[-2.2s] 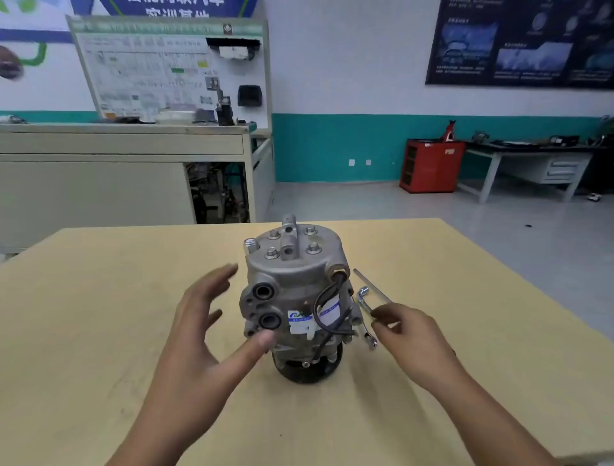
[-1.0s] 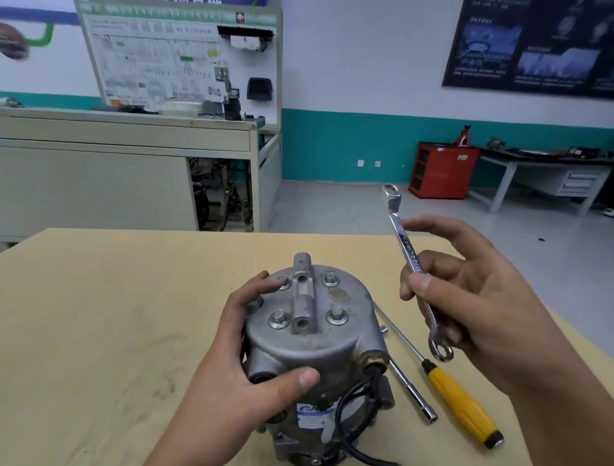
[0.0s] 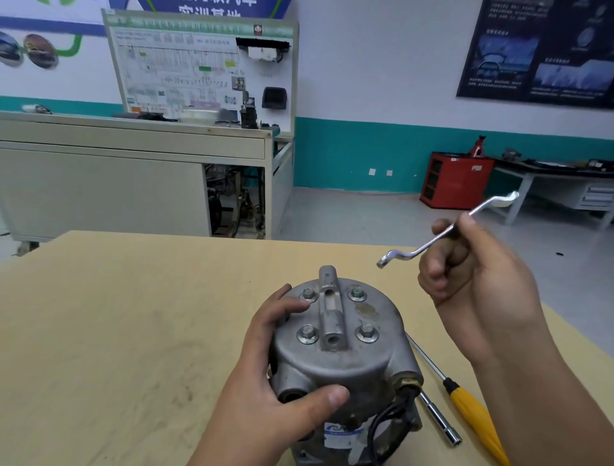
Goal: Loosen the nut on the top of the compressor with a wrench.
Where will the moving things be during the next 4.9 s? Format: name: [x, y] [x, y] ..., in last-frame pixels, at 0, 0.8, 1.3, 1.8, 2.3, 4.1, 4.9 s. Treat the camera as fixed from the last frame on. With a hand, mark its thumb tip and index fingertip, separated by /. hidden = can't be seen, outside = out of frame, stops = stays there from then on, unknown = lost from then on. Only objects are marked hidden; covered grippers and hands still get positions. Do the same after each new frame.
gray metal compressor: [343, 373] [341, 360] [341, 363] [341, 360] [342, 362] hidden hidden
chrome offset ring wrench: [449, 229] [428, 257] [429, 278] [424, 273] [420, 269] hidden hidden
left hand: [347, 412]/[318, 311] [339, 413]/[307, 277] [336, 415]/[306, 301] [338, 419]/[307, 302] [339, 440]/[320, 311] unknown
right hand: [458, 215]/[432, 230] [416, 244]/[429, 249] [419, 266]/[431, 260] [468, 229]/[434, 239] [422, 220]/[420, 237] unknown

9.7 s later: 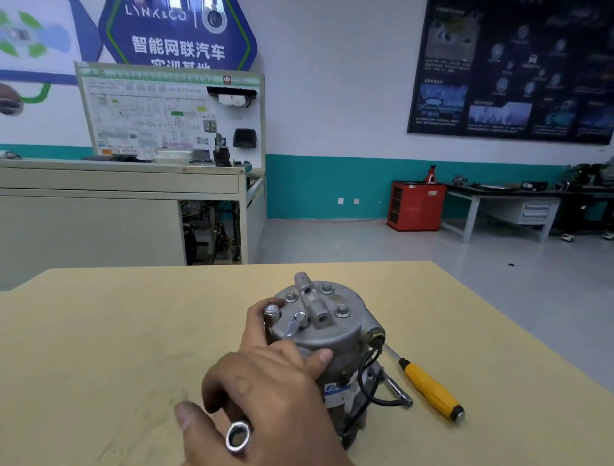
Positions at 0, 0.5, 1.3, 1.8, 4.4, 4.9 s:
gray metal compressor: hidden hidden [322, 361] [316, 357] [345, 341] [345, 341]
chrome offset ring wrench: hidden hidden [346, 345] [332, 349] [312, 264] [319, 268]

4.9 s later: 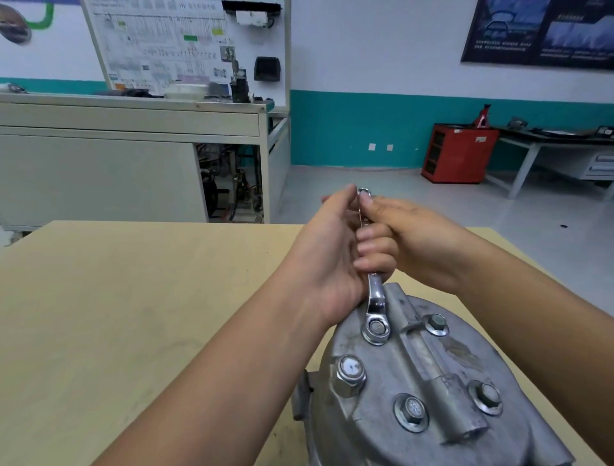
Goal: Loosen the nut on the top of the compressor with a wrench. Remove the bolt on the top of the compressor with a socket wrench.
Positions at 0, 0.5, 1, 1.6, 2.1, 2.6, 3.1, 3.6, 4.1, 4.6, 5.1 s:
gray metal compressor: [422, 408] [425, 433] outside outside outside hidden hidden hidden outside outside outside
chrome offset ring wrench: [370, 261] [339, 285] [305, 312] hidden hidden hidden hidden hidden outside outside outside

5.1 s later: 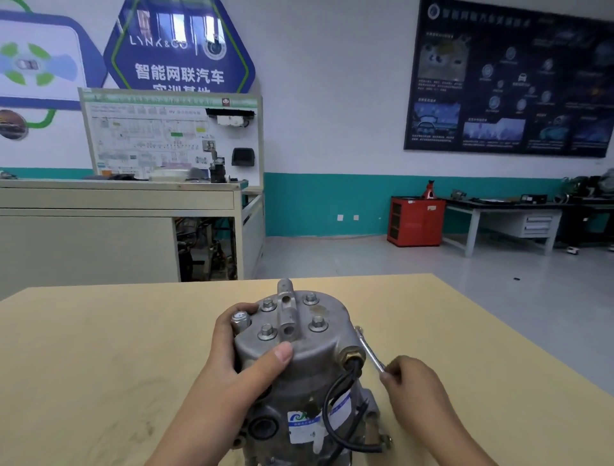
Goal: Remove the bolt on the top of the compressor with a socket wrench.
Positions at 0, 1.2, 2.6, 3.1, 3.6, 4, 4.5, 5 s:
gray metal compressor: [302, 384] [296, 358] [293, 383] [298, 390] [297, 382] [275, 340] [270, 332] [276, 335]
L-shaped chrome socket wrench: [376, 361] [322, 228] [297, 262] [300, 262] [301, 258] [277, 236] [265, 231] [269, 231]
left hand: [277, 361]/[262, 303] [321, 331]/[330, 294] [288, 250]/[290, 247] unknown
right hand: [381, 364]/[384, 374] [325, 255]/[323, 239] [289, 293]/[294, 284] [291, 284]/[302, 293] [292, 276]/[305, 287] [270, 250]/[286, 259] [271, 249]/[278, 260] [276, 251]/[280, 259]

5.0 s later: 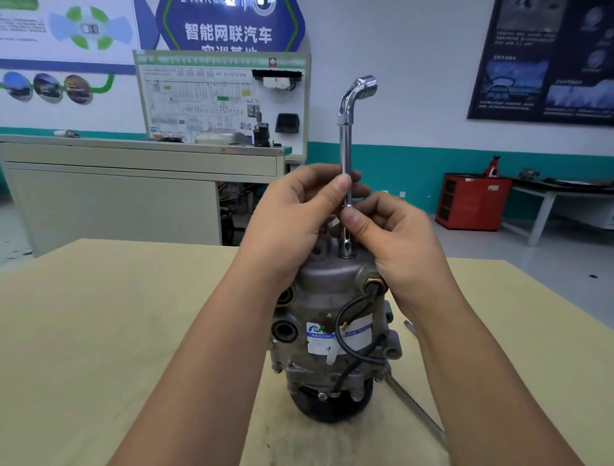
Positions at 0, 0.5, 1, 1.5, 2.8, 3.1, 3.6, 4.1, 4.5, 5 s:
left hand: [344, 182]/[355, 179] [348, 195]/[364, 196] [353, 199]/[362, 195] [358, 198]/[357, 198] [356, 198]/[371, 190] [350, 198]/[374, 199] [364, 199]/[364, 203] [352, 195]/[372, 201] [364, 197]/[367, 199] [351, 190]/[370, 204]
right hand: [336, 210]/[342, 221] [347, 211]/[331, 199] [340, 218]/[340, 214] [346, 227]/[344, 210] [344, 232]/[337, 213] [345, 229]/[336, 213] [348, 230]/[347, 210] [345, 222]/[339, 203] [349, 230]/[344, 212] [351, 225]/[340, 211]

